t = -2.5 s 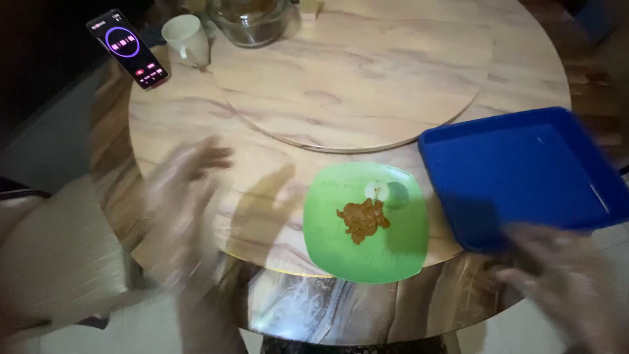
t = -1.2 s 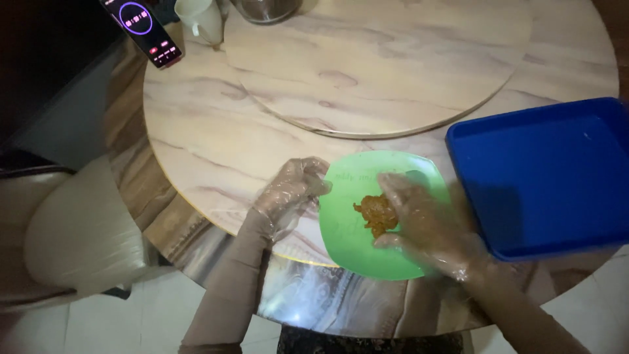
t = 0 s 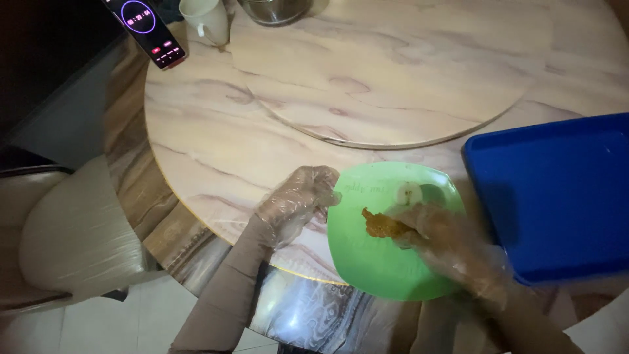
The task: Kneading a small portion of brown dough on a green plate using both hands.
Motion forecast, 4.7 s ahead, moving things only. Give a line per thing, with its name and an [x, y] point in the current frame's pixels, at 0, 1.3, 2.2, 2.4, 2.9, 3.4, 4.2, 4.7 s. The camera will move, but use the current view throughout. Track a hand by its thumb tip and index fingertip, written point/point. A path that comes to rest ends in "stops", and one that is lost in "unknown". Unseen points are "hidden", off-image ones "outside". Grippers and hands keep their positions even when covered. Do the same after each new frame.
brown dough: [385, 226] [378, 230] [385, 231] [393, 234] [384, 243] [383, 245] [384, 227] [392, 228]
left hand: [338, 199]/[345, 191] [340, 199]/[346, 193] [340, 199]/[348, 190] [339, 200]/[336, 194] [335, 199]/[342, 189] [334, 200]/[343, 191] [333, 185]/[316, 195] [328, 209]/[334, 203]
right hand: [393, 235]/[386, 218] [366, 238]/[379, 237] [393, 246]/[383, 217] [406, 249]/[395, 197] [399, 275]/[363, 221] [389, 259]/[363, 230] [388, 239]/[383, 240] [384, 251]/[392, 223]

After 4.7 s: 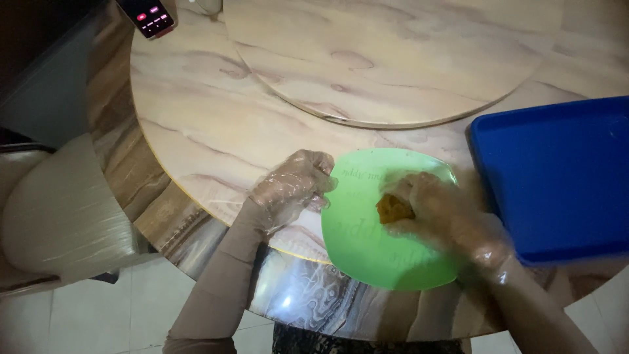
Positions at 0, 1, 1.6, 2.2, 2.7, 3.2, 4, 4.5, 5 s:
left hand: [329, 188]/[335, 182] [334, 185]/[319, 170] [338, 181]/[314, 176] [436, 223]/[440, 210] [411, 223]/[402, 215] [366, 143]/[369, 134] [347, 161]/[357, 151] [351, 160]/[360, 151] [396, 212]/[393, 192]
right hand: [385, 232]/[392, 204] [435, 187]/[414, 176] [382, 222]/[371, 194] [435, 124]/[441, 82] [454, 160]/[463, 112] [478, 211]/[452, 196] [471, 199]/[458, 194] [419, 220]/[416, 193] [424, 225]/[399, 210]

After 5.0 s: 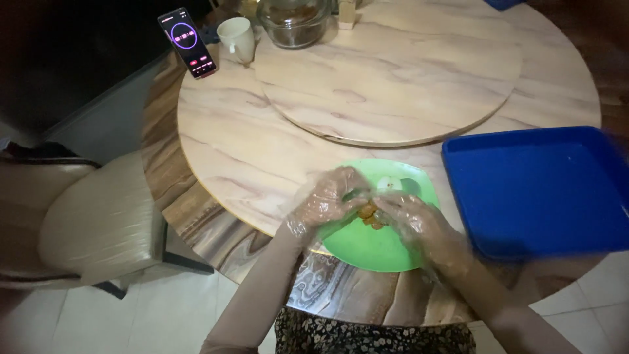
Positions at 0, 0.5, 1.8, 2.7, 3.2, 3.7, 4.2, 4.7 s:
brown dough: [371, 213] [377, 204] [374, 202] [374, 205] [373, 197] [369, 200] [364, 200] [383, 181]
left hand: [372, 200]/[372, 187] [366, 205]/[373, 187] [374, 199]/[367, 193] [381, 201]/[368, 199] [366, 209]/[363, 203] [363, 207]/[367, 188] [348, 167]/[348, 179] [347, 165]/[349, 174]
right hand: [396, 214]/[377, 202] [380, 195]/[379, 190] [381, 191]/[385, 190] [377, 192]/[377, 194] [365, 215]/[366, 179] [369, 202]/[369, 189] [361, 214]/[355, 178] [367, 186]/[365, 171]

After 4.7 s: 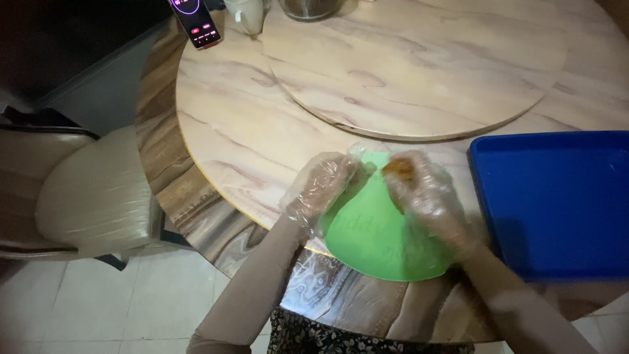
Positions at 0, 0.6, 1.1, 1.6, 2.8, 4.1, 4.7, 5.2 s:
brown dough: [398, 179] [374, 202] [375, 204] [378, 199] [371, 191] [371, 191] [365, 195] [400, 187]
left hand: [359, 160]/[360, 168] [356, 158]/[362, 170] [368, 188]/[368, 182] [371, 212]/[380, 188] [359, 217]/[379, 171] [364, 199]/[373, 185] [342, 195]/[361, 166] [344, 204]/[362, 171]
right hand: [380, 185]/[380, 168] [385, 200]/[372, 189] [391, 192]/[387, 171] [391, 203]/[381, 196] [368, 207]/[372, 183] [403, 201]/[399, 198] [360, 207]/[357, 184] [389, 184]/[385, 170]

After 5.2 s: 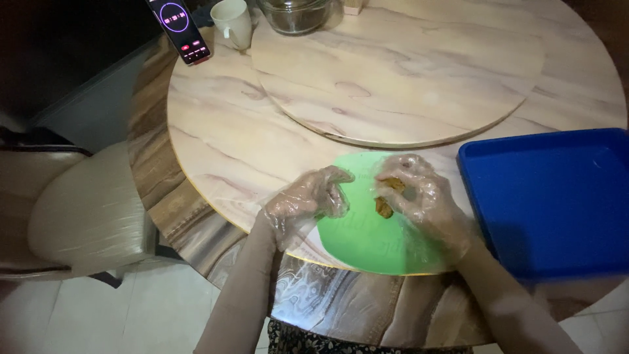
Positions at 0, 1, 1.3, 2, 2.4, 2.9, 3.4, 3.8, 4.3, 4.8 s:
brown dough: [388, 195] [373, 204] [369, 204] [373, 201] [370, 206] [369, 203] [373, 203] [367, 206] [363, 202] [368, 214]
left hand: [335, 213]/[352, 180] [364, 225]/[367, 188] [371, 222]/[368, 191] [364, 213]/[365, 201] [359, 209]/[365, 198] [353, 213]/[367, 199] [351, 210]/[365, 185] [358, 208]/[368, 188] [364, 212]/[375, 183] [369, 212]/[367, 181]
right hand: [378, 192]/[374, 178] [381, 211]/[386, 172] [378, 228]/[383, 199] [381, 222]/[380, 182] [381, 212]/[388, 199] [373, 218]/[367, 191] [382, 210]/[371, 184] [385, 216]/[368, 193] [376, 214]/[363, 187] [371, 208]/[370, 193]

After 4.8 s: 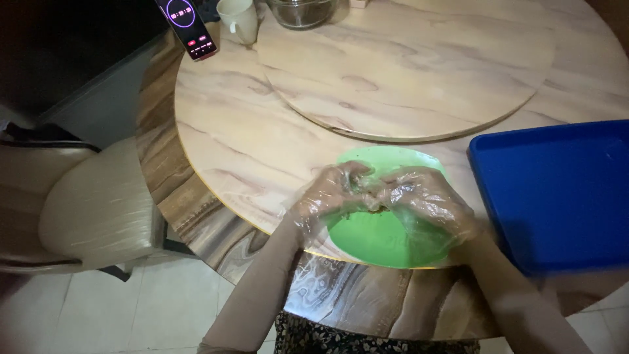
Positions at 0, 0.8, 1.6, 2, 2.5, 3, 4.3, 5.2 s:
left hand: [376, 205]/[373, 175] [371, 212]/[375, 188] [379, 212]/[372, 208] [367, 185]/[365, 177] [360, 189]/[366, 182] [368, 197]/[372, 190] [378, 223]/[380, 202] [342, 202]/[357, 188]
right hand: [378, 201]/[376, 186] [389, 199]/[384, 181] [385, 205]/[375, 202] [373, 217]/[371, 181] [363, 207]/[365, 190] [379, 213]/[367, 192] [384, 212]/[382, 193] [398, 190]/[396, 205]

